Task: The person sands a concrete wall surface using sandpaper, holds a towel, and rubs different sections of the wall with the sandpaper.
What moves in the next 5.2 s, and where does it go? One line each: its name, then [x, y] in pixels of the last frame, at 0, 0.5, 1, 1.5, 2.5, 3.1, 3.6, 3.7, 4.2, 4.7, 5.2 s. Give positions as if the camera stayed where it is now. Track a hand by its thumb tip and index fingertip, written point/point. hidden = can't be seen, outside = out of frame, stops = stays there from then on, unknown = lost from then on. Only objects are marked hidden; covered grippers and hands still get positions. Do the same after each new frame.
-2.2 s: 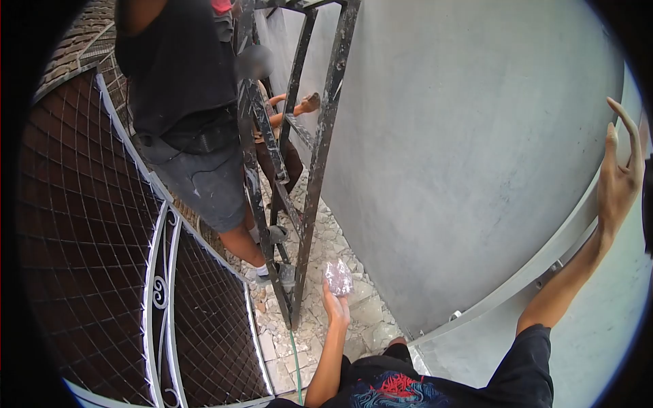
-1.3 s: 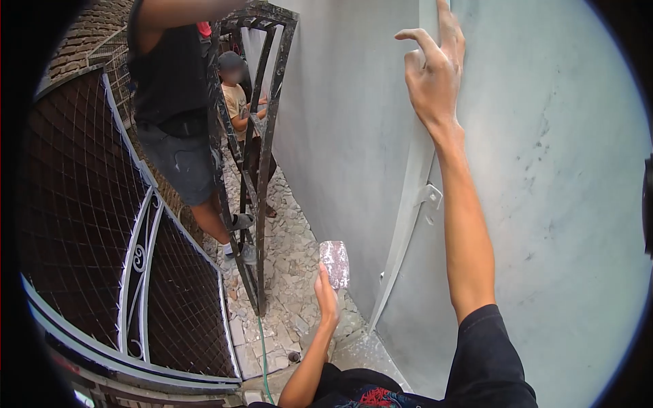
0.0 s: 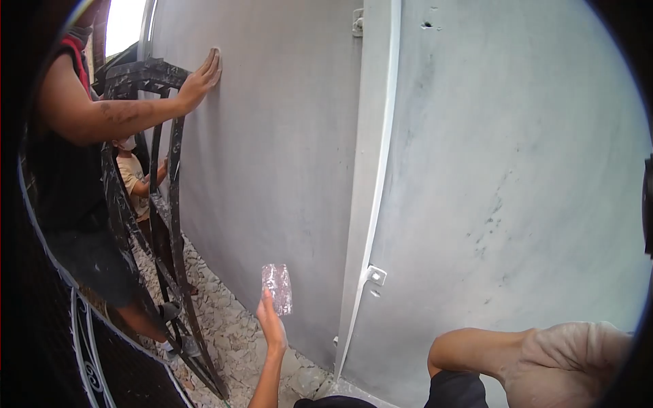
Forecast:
folded sheet of sandpaper: [278, 289] [310, 256] [341, 202] [338, 215] [336, 248] [299, 309] [329, 306] [344, 304] [433, 245] [427, 161] [439, 104]
left hand: [263, 293]/[271, 286] [309, 275]/[309, 255] [348, 228]/[354, 196] [352, 239]/[353, 213] [336, 267]/[348, 254] [303, 320]/[304, 315] [310, 308]/[336, 309] [324, 308]/[352, 310] [324, 326]/[344, 326] [302, 321]/[312, 314] [318, 318]/[327, 312]

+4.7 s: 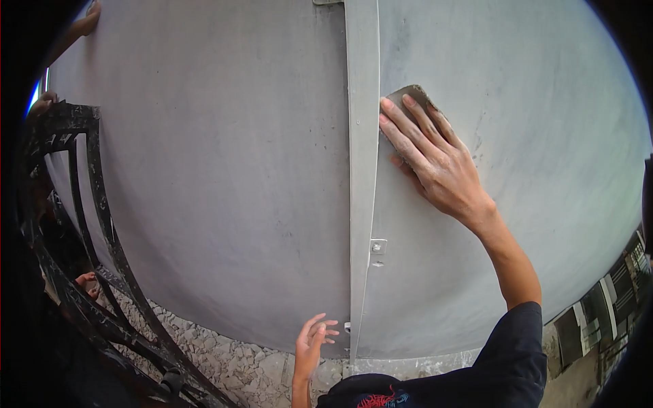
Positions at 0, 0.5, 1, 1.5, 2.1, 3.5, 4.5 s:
folded sheet of sandpaper: [413, 120] [414, 65] [417, 111] [418, 147] [324, 336] [348, 364] [271, 399]
left hand: [323, 326]/[324, 315] [334, 315]/[336, 305] [329, 313]/[330, 305] [302, 331]/[304, 324] [322, 346]/[320, 332] [345, 364]/[342, 358] [269, 393]/[264, 389]
right hand: [394, 157]/[380, 115] [398, 102]/[381, 72] [416, 90]/[400, 59] [424, 173]/[389, 158] [334, 336]/[332, 315] [384, 374]/[386, 364] [399, 256]/[398, 233]

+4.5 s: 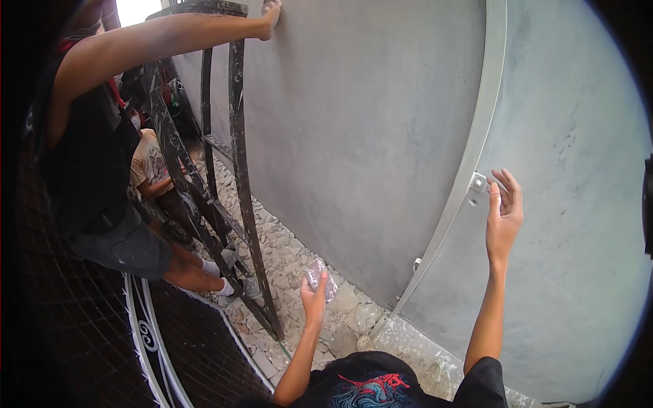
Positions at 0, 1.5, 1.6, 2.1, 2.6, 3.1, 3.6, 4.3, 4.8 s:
folded sheet of sandpaper: [320, 280] [436, 179] [437, 180] [436, 166] [418, 196] [384, 183] [354, 184] [358, 215] [341, 188]
left hand: [323, 274]/[320, 270] [447, 185]/[454, 175] [447, 187]/[453, 178] [436, 181]/[452, 175] [421, 207]/[435, 203] [393, 195]/[397, 182] [362, 183]/[353, 179] [361, 212]/[357, 212] [345, 192]/[345, 191]
right hand: [493, 187]/[498, 172] [473, 70]/[493, 48] [471, 70]/[493, 48] [466, 60]/[492, 36] [463, 56]/[488, 28] [464, 53]/[486, 24] [467, 64]/[488, 40] [464, 59]/[482, 35] [467, 61]/[478, 38]

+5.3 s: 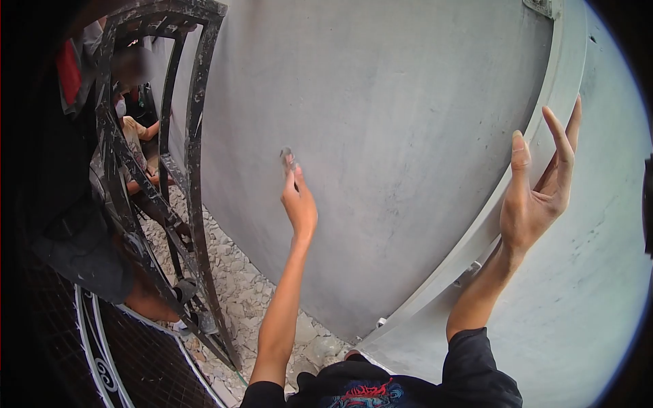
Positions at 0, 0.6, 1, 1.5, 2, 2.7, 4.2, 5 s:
folded sheet of sandpaper: [288, 163] [382, 89] [385, 144] [392, 95] [397, 80] [396, 172] [353, 275] [557, 221]
left hand: [299, 171]/[294, 161] [395, 113]/[406, 78] [399, 150]/[411, 127] [400, 115]/[421, 86] [406, 110]/[426, 80] [399, 186]/[416, 168] [327, 262]/[346, 253] [508, 234]/[483, 204]

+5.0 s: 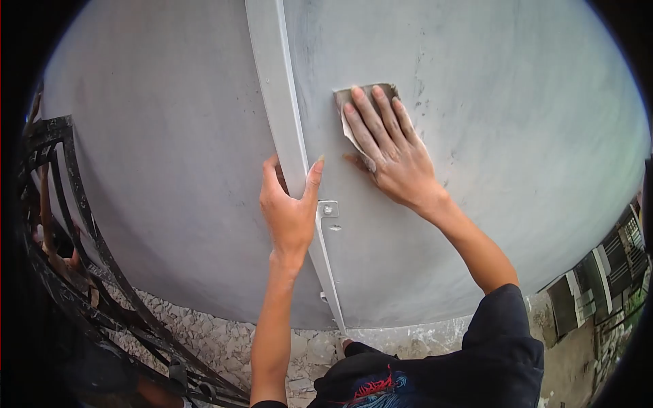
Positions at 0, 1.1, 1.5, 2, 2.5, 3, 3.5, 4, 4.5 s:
folded sheet of sandpaper: [367, 120] [536, 71] [455, 198] [455, 224] [476, 225] [530, 208] [590, 152] [444, 245] [481, 233]
left hand: [319, 163]/[288, 153] [312, 160]/[283, 161] [314, 159]/[285, 159] [311, 160]/[284, 157] [314, 161]/[289, 156] [305, 161]/[281, 155] [303, 163]/[280, 156] [308, 164]/[286, 157] [311, 163]/[288, 157]
right hand: [349, 158]/[351, 107] [498, 95]/[517, 57] [450, 216]/[450, 193] [450, 230]/[456, 210] [465, 228]/[482, 206] [513, 214]/[536, 199] [581, 150]/[590, 143] [430, 254]/[438, 237] [457, 241]/[482, 225]

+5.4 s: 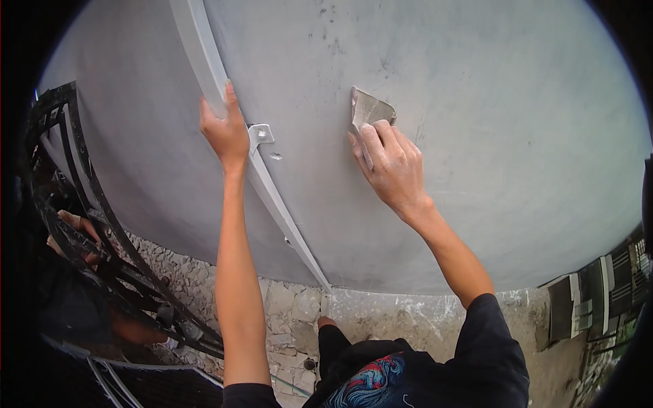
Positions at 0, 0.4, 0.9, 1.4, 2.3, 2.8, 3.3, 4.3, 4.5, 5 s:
folded sheet of sandpaper: [371, 117] [343, 207] [333, 219] [321, 190] [319, 62] [314, 41] outside outside outside outside
right hand: [361, 142]/[366, 133] [336, 214]/[340, 205] [329, 225]/[329, 218] [315, 203]/[318, 197] [303, 66]/[317, 76] [293, 62]/[305, 61] outside outside outside outside

